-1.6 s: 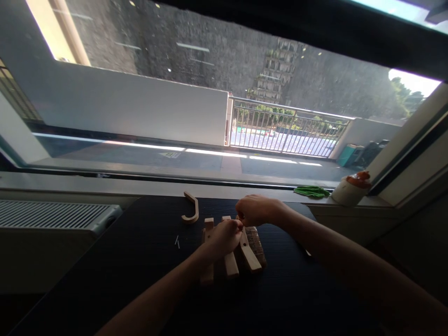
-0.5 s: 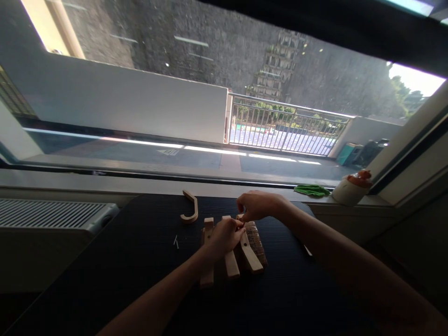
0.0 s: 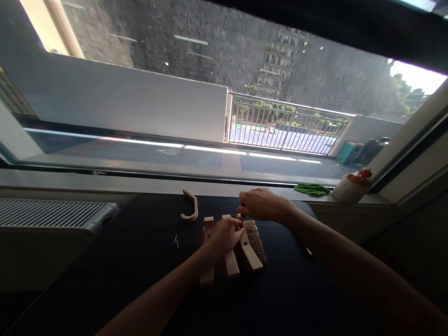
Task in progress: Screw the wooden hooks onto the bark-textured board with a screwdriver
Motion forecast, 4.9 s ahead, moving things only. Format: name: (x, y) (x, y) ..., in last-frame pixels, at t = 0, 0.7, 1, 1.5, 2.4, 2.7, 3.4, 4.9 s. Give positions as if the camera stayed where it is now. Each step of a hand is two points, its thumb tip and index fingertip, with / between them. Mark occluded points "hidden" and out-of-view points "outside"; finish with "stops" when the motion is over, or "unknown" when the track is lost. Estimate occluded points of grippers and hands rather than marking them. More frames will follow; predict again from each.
right hand: (240, 212)/(245, 208) (249, 213)/(246, 207) (254, 209)/(249, 208) (252, 215)/(245, 209) (252, 209)/(249, 209) (243, 208)/(250, 208) (249, 209)/(255, 208) (255, 211)/(250, 212)

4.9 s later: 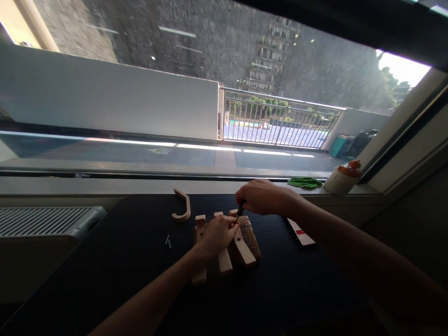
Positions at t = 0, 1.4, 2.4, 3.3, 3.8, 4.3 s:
right hand: (245, 206)/(240, 207) (238, 209)/(245, 206) (241, 210)/(244, 211) (240, 211)/(241, 209) (237, 211)/(242, 206) (242, 209)/(243, 205)

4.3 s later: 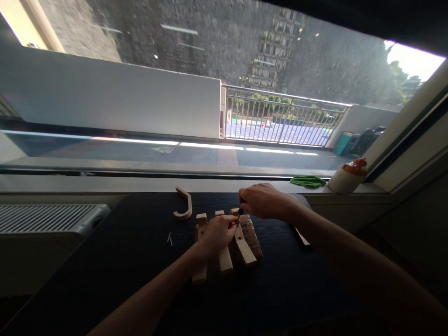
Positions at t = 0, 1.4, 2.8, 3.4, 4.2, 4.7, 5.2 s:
right hand: (242, 208)/(243, 205) (243, 211)/(239, 204) (234, 212)/(241, 209) (244, 209)/(243, 209) (245, 211)/(244, 207) (238, 209)/(244, 205) (246, 207)/(242, 205)

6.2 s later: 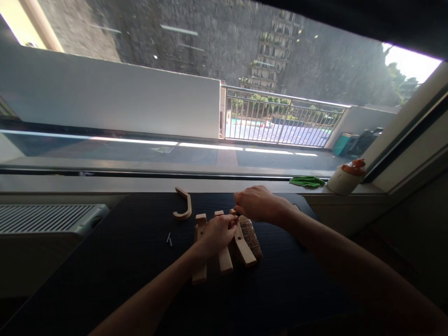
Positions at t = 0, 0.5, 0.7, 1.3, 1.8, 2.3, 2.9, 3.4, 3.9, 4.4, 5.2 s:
right hand: (235, 210)/(242, 210) (247, 211)/(239, 205) (244, 208)/(241, 206) (238, 214)/(240, 205) (243, 208)/(245, 206) (247, 207)/(244, 207) (243, 206)/(244, 209) (240, 208)/(241, 209) (234, 212)/(240, 206) stops

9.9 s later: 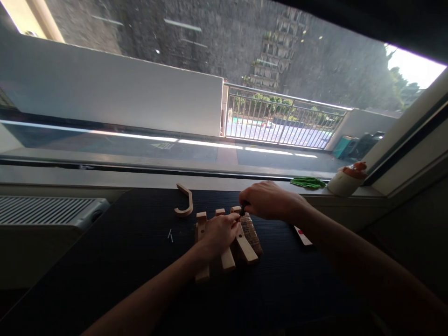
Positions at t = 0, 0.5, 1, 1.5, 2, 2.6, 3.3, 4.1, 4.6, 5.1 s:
left hand: (240, 222)/(240, 222) (242, 225)/(241, 225) (241, 224)/(241, 223) (241, 226)/(240, 223) (240, 224)/(240, 222) (238, 227)/(239, 227) (240, 211)/(242, 206) (242, 208)/(245, 207) (245, 209)/(245, 208) (245, 208)/(244, 211)
right hand: (248, 207)/(246, 208) (238, 204)/(246, 205) (247, 205)/(243, 205) (238, 206)/(247, 206) (246, 208)/(247, 207) (241, 210)/(243, 208) (244, 198)/(242, 199) (246, 197)/(239, 191) (246, 199)/(241, 195) (244, 199)/(242, 194)

